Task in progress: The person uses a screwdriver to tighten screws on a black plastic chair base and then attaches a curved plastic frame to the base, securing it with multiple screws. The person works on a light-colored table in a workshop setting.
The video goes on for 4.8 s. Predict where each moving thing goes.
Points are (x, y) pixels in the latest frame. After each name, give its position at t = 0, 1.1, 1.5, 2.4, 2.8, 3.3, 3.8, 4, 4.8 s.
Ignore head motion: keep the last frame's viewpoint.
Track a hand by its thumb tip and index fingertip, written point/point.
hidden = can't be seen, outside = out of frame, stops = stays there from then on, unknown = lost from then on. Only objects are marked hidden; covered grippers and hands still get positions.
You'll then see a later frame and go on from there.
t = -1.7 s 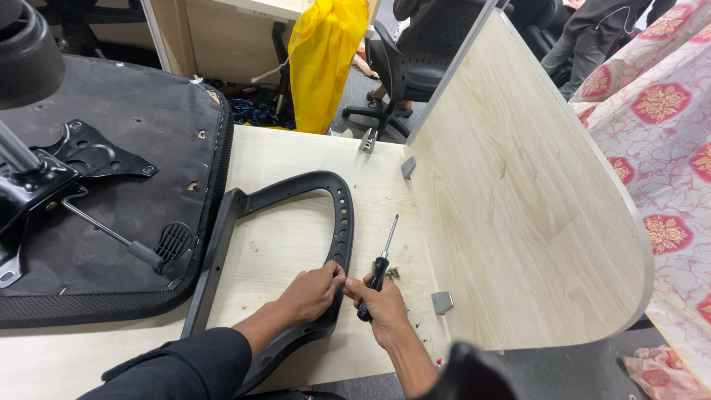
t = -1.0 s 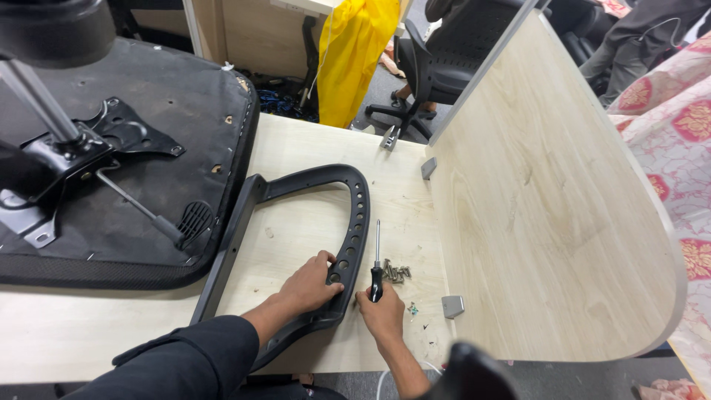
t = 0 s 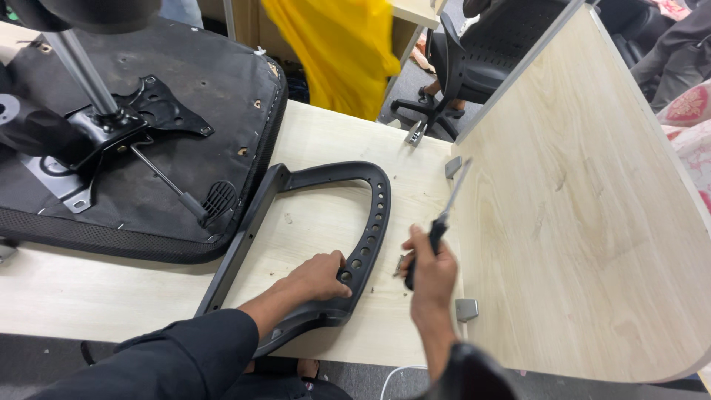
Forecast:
black curved plastic armrest frame: (371, 237) (368, 261) (367, 274) (365, 291) (369, 299) (362, 297) (364, 295) (363, 294) (360, 305)
black-handled screwdriver: (438, 228) (396, 243) (404, 254) (384, 231) (385, 232) (378, 232) (367, 230) (370, 230) (375, 242)
left hand: (348, 297)/(340, 266) (332, 306)/(317, 294) (353, 281)/(350, 267) (361, 276)/(365, 273) (373, 279)/(374, 278) (365, 275)/(366, 275) stops
right hand: (415, 227)/(410, 241) (403, 260)/(408, 248) (402, 256)/(419, 241) (365, 232)/(389, 211) (363, 223)/(385, 217) (357, 222)/(367, 207) (346, 229)/(359, 206) (348, 228)/(365, 213) (356, 233)/(373, 227)

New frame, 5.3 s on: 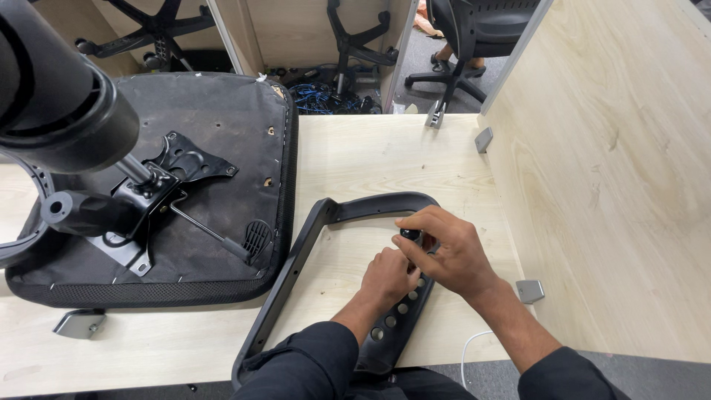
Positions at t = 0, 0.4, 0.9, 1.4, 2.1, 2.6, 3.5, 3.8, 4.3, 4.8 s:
black-handled screwdriver: (410, 238) (410, 240) (422, 237) (425, 236) (423, 237) (417, 242) (420, 238) stops
left hand: (417, 270)/(409, 274) (416, 269)/(409, 266) (420, 269)/(414, 267) (418, 267)/(413, 262) (420, 266)/(417, 263) (416, 266)/(417, 256) (419, 263)/(417, 257) (420, 262)/(415, 257) stops
right hand: (396, 241)/(399, 228) (391, 242)/(403, 230) (412, 235)/(418, 217) (410, 228)/(418, 223) (410, 227)/(414, 223) (404, 233)/(407, 227) (406, 228)/(412, 221) (416, 225)/(416, 218) (413, 228)/(418, 226) (413, 228)/(417, 225)

